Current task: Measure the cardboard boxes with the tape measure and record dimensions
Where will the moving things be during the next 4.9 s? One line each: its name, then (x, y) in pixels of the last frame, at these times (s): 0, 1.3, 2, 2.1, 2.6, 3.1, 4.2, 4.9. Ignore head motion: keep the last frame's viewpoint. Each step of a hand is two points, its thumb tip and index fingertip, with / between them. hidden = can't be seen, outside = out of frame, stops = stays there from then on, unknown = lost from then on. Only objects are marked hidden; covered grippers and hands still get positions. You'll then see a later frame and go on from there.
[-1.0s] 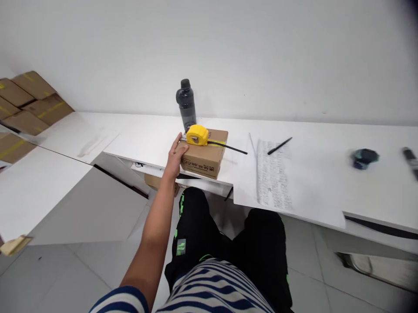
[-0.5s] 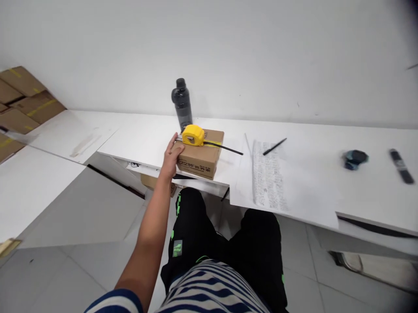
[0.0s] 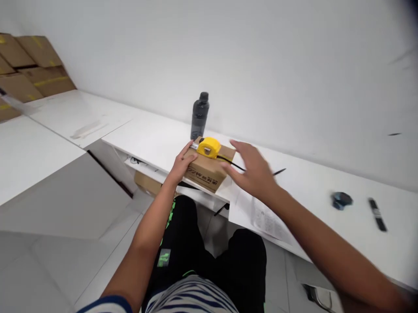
yellow tape measure: (209, 148) (269, 165) stops
slim black pen: (279, 172) (276, 162) (306, 175) (308, 173) (304, 173) (307, 172) stops
left hand: (196, 155)/(192, 142) (281, 157)/(271, 156) (278, 155)/(271, 155) (277, 155)/(272, 154) (277, 154)/(278, 153) (276, 154)/(278, 154) (276, 153)/(277, 159) (276, 153)/(278, 154)

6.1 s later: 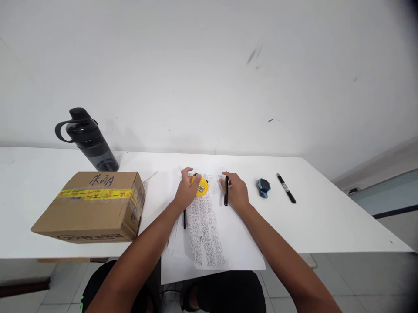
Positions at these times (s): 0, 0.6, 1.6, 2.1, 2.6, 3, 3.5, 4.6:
yellow tape measure: (201, 187) (200, 187) (225, 275) outside outside outside (242, 310) (253, 207)
slim black pen: (227, 190) (190, 227) stops
white paper with handwritten notes: (216, 229) (216, 229) (216, 229) (216, 229) (216, 229) (216, 229) (205, 219) (211, 222)
left hand: (199, 175)/(194, 171) (197, 175)/(195, 175) (213, 283)/(217, 242) outside/(78, 258) outside/(84, 297) (148, 294)/(150, 259) (216, 259)/(213, 232) (165, 209)/(161, 196)
right hand: (222, 180)/(221, 174) (221, 181)/(220, 172) (217, 181)/(219, 177) outside/(108, 262) outside outside/(186, 295) outside/(240, 287) (250, 199)/(247, 199)

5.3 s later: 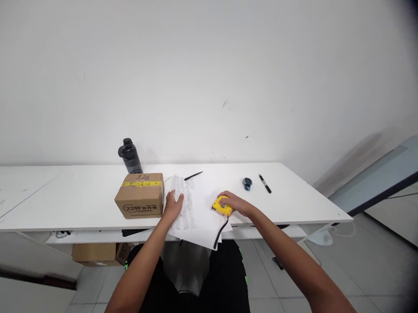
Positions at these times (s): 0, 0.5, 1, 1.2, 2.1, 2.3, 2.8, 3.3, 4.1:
yellow tape measure: (222, 206) (225, 217) (230, 221) (232, 220) (159, 242) (170, 217) (184, 182) (166, 183) (160, 224)
white paper with handwritten notes: (198, 210) (199, 215) (199, 216) (201, 216) (198, 227) stops
left hand: (182, 193)/(176, 190) (185, 220)/(177, 213) (184, 231)/(184, 224) (185, 230)/(187, 226) (146, 231)/(150, 242) (142, 222)/(139, 222) (122, 187)/(120, 193) (127, 186)/(122, 192) (149, 151)/(151, 158)
right hand: (220, 203)/(218, 199) (221, 213)/(222, 208) (226, 216)/(226, 211) (227, 216)/(228, 209) (160, 254)/(138, 236) (173, 226)/(159, 206) (185, 190)/(179, 172) (166, 188)/(161, 173) (157, 232)/(150, 221)

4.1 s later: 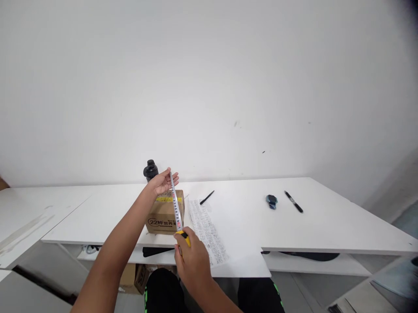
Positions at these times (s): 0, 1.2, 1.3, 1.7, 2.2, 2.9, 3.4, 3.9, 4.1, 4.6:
yellow tape measure: (184, 239) (164, 219) (165, 221) (181, 211) (185, 211) (189, 207) (182, 210) (155, 204) (145, 206) (141, 210)
small cardboard box with yellow tape: (165, 212) (165, 212) (165, 212) (165, 212) (165, 212) (168, 215) (158, 213) (142, 231) (144, 234) (155, 233)
left hand: (171, 168)/(173, 175) (176, 187)/(170, 193) (176, 187)/(170, 192) (176, 185)/(170, 193) (177, 186)/(170, 193) (173, 182)/(170, 192) (159, 183)/(158, 192) unknown
right hand: (181, 246)/(174, 235) (157, 219)/(159, 209) (157, 220)/(160, 209) (176, 213)/(174, 201) (182, 212)/(178, 202) (184, 205)/(185, 203) (178, 209)/(180, 202) (150, 205)/(149, 197) (140, 209)/(139, 202) (137, 215)/(136, 208)

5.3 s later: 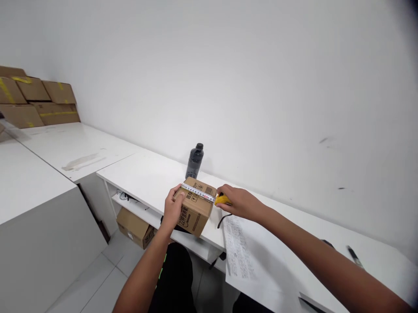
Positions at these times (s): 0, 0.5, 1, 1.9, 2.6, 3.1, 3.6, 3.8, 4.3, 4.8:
yellow tape measure: (223, 200) (221, 199) (187, 186) (296, 256) (244, 194) stops
small cardboard box with yellow tape: (196, 207) (196, 207) (196, 207) (200, 187) (196, 182) stops
slim black pen: hidden hidden hidden hidden (251, 197) (280, 214) (265, 213) stops
left hand: (183, 193)/(182, 185) (183, 192)/(181, 187) (180, 194)/(181, 191) (197, 180)/(191, 172) (246, 190)/(240, 185) (241, 189)/(240, 184) stops
right hand: (219, 204)/(217, 198) (217, 204)/(216, 196) (183, 190)/(181, 181) (288, 252)/(323, 232) (254, 202)/(249, 194) (266, 200)/(264, 206) (248, 207)/(255, 218) stops

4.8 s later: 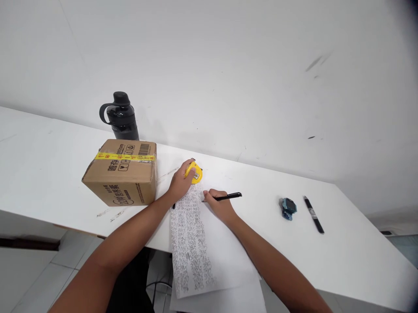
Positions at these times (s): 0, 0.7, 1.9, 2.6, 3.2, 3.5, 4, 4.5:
slim black pen: (223, 197) (223, 196) (225, 195) (225, 196) (226, 199) (226, 200) (221, 180) (216, 182)
right hand: (204, 191)/(212, 204) (205, 191)/(211, 203) (207, 188)/(210, 202) (210, 186)/(204, 190) unknown

